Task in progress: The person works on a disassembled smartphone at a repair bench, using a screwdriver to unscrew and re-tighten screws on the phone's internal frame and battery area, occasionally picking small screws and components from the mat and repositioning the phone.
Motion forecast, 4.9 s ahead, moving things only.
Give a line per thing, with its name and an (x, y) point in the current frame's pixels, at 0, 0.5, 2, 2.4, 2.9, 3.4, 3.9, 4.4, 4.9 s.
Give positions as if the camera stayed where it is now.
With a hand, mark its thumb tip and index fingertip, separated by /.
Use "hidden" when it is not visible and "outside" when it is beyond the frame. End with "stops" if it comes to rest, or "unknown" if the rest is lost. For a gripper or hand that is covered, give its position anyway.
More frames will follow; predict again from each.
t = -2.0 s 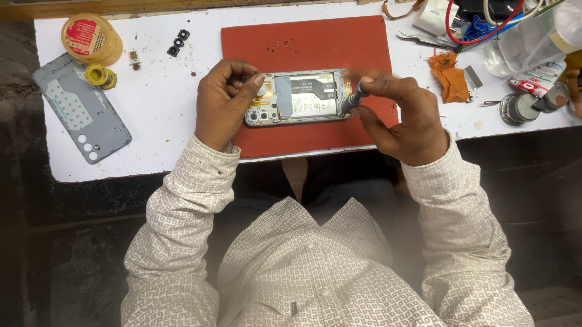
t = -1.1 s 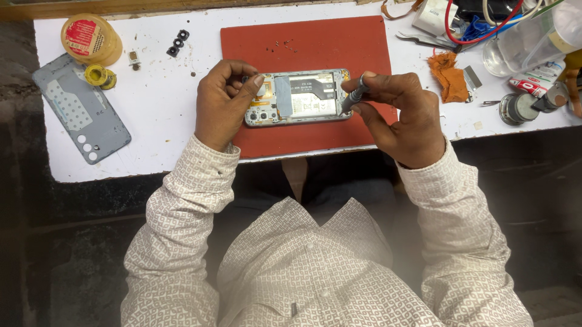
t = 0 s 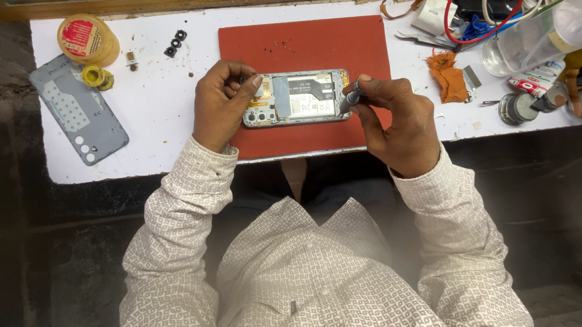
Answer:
grey precision screwdriver: (352, 98) (357, 93) (373, 85) (367, 93) (364, 93) (363, 87) (417, 63) stops
left hand: (259, 80)/(254, 77) (259, 79)/(254, 76) (259, 79)/(254, 75) (259, 79)/(254, 75) (258, 79)/(253, 77) (259, 74)/(252, 70) (292, 48)/(281, 46) (292, 50)/(278, 51) (291, 37)/(285, 38)
right hand: (357, 103)/(366, 82) (355, 104)/(376, 77) (363, 95)/(391, 68) (365, 97)/(389, 77) (364, 98)/(384, 78) (358, 98)/(378, 64) (404, 75)/(462, 47) (401, 77)/(458, 48) (400, 69)/(464, 49)

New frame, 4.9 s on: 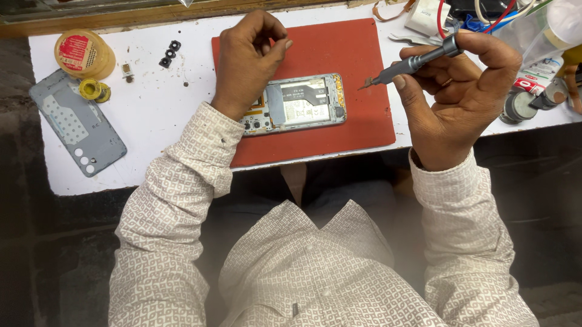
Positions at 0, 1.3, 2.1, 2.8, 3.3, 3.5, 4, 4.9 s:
grey precision screwdriver: (411, 64) (426, 78) (426, 81) (428, 63) (385, 73) (379, 78) (372, 83) (359, 86)
tiny black screw: hidden (348, 87) (347, 81) (346, 73) (344, 96) (346, 98) (343, 101) (334, 102)
left hand: (288, 41)/(282, 42) (337, 87)/(326, 80) (335, 84)/(322, 78) (310, 86)/(303, 82) (263, 138)/(245, 83) stops
right hand: (397, 70)/(461, 49) (405, 86)/(488, 75) (405, 85)/(489, 80) (412, 72)/(493, 60) (372, 82)/(421, 55) (368, 87)/(411, 60) (364, 94)/(401, 64) (350, 93)/(380, 66)

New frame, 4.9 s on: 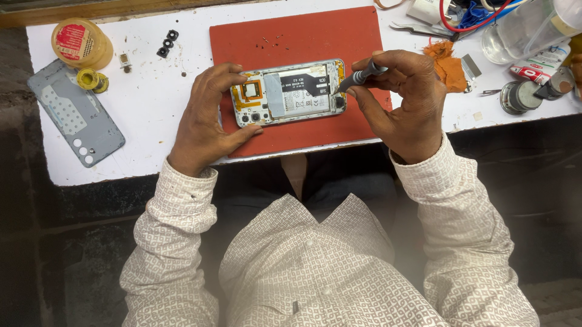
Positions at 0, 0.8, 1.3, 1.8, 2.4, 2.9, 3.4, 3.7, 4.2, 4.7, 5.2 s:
grey precision screwdriver: (359, 77) (355, 78) (346, 71) stops
right hand: (351, 85)/(381, 56) (345, 88)/(375, 55) (337, 88)/(360, 46) (340, 87)/(361, 51) (343, 88)/(357, 47) (340, 99)/(357, 56) (336, 90)/(354, 54) (344, 83)/(356, 48) (342, 89)/(358, 47) (346, 83)/(358, 48) (345, 83)/(356, 50)

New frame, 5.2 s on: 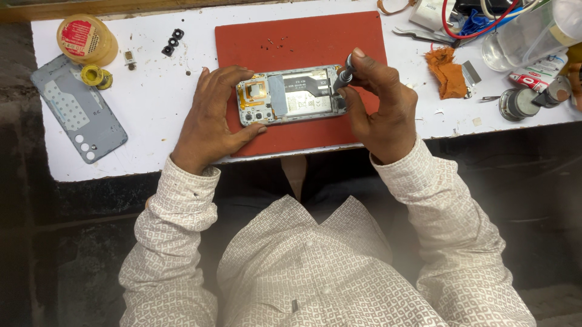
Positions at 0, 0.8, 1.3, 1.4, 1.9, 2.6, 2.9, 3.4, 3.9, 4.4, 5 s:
grey precision screwdriver: (346, 76) (411, 50) (410, 50) (409, 50) (410, 50) (412, 68) (384, 79) (375, 82) (380, 81) (384, 79) (389, 78)
tiny black screw: hidden hidden hidden hidden hidden hidden (319, 106) (318, 108) (320, 105) (322, 101) (325, 91)
left hand: (267, 132)/(249, 75) (272, 44)/(261, 37) (270, 38)/(257, 38) (268, 34)/(258, 35) (271, 25)/(260, 25) (311, 104)/(299, 97) (318, 114)/(306, 105) (317, 115)/(304, 108) (316, 112)/(302, 105) (318, 108)/(305, 101) (321, 97)/(309, 88)
right hand: (346, 86)/(358, 54) (392, 67)/(458, 30) (394, 66)/(458, 31) (393, 67)/(456, 30) (393, 66)/(461, 31) (388, 84)/(468, 48) (367, 94)/(437, 56) (358, 96)/(421, 59) (363, 94)/(430, 57) (365, 93)/(435, 59) (371, 89)/(441, 63)

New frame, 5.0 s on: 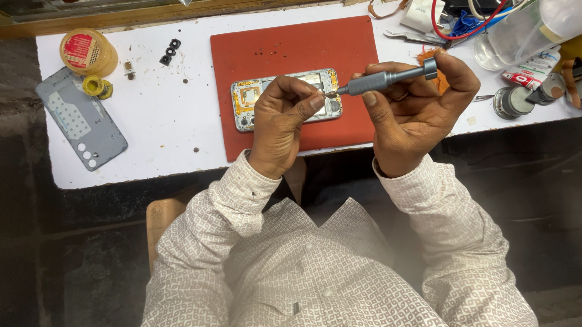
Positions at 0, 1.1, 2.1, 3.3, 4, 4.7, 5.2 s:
grey precision screwdriver: (384, 80) (369, 65) (362, 65) (359, 64) (353, 64) stops
tiny black screw: (322, 94) (341, 86) (340, 85) hidden hidden hidden hidden
left hand: (318, 100)/(306, 92) (273, 139)/(248, 90) (273, 140)/(250, 90) (271, 139)/(250, 91) (269, 136)/(251, 90) (267, 135)/(247, 83) (271, 145)/(249, 90)
right hand: (366, 92)/(434, 64) (360, 76)/(392, 43) (353, 76)/(379, 39) (349, 81)/(374, 41) (351, 80)/(365, 43) (348, 80)/(364, 37) (351, 76)/(368, 37)

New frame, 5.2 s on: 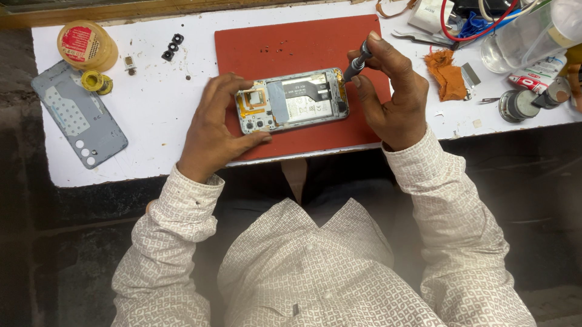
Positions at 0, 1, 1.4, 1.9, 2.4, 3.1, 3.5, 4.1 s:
opened smartphone with exposed battery: (292, 101) (291, 99) (291, 98) (292, 99) (293, 98) (292, 89) (293, 93) (290, 96)
left hand: (271, 143)/(250, 87) (270, 136)/(256, 89) (271, 137)/(255, 86) (267, 128)/(255, 95) (265, 127)/(255, 106) (263, 113)/(267, 99) (266, 119)/(272, 106) (268, 126)/(262, 88)

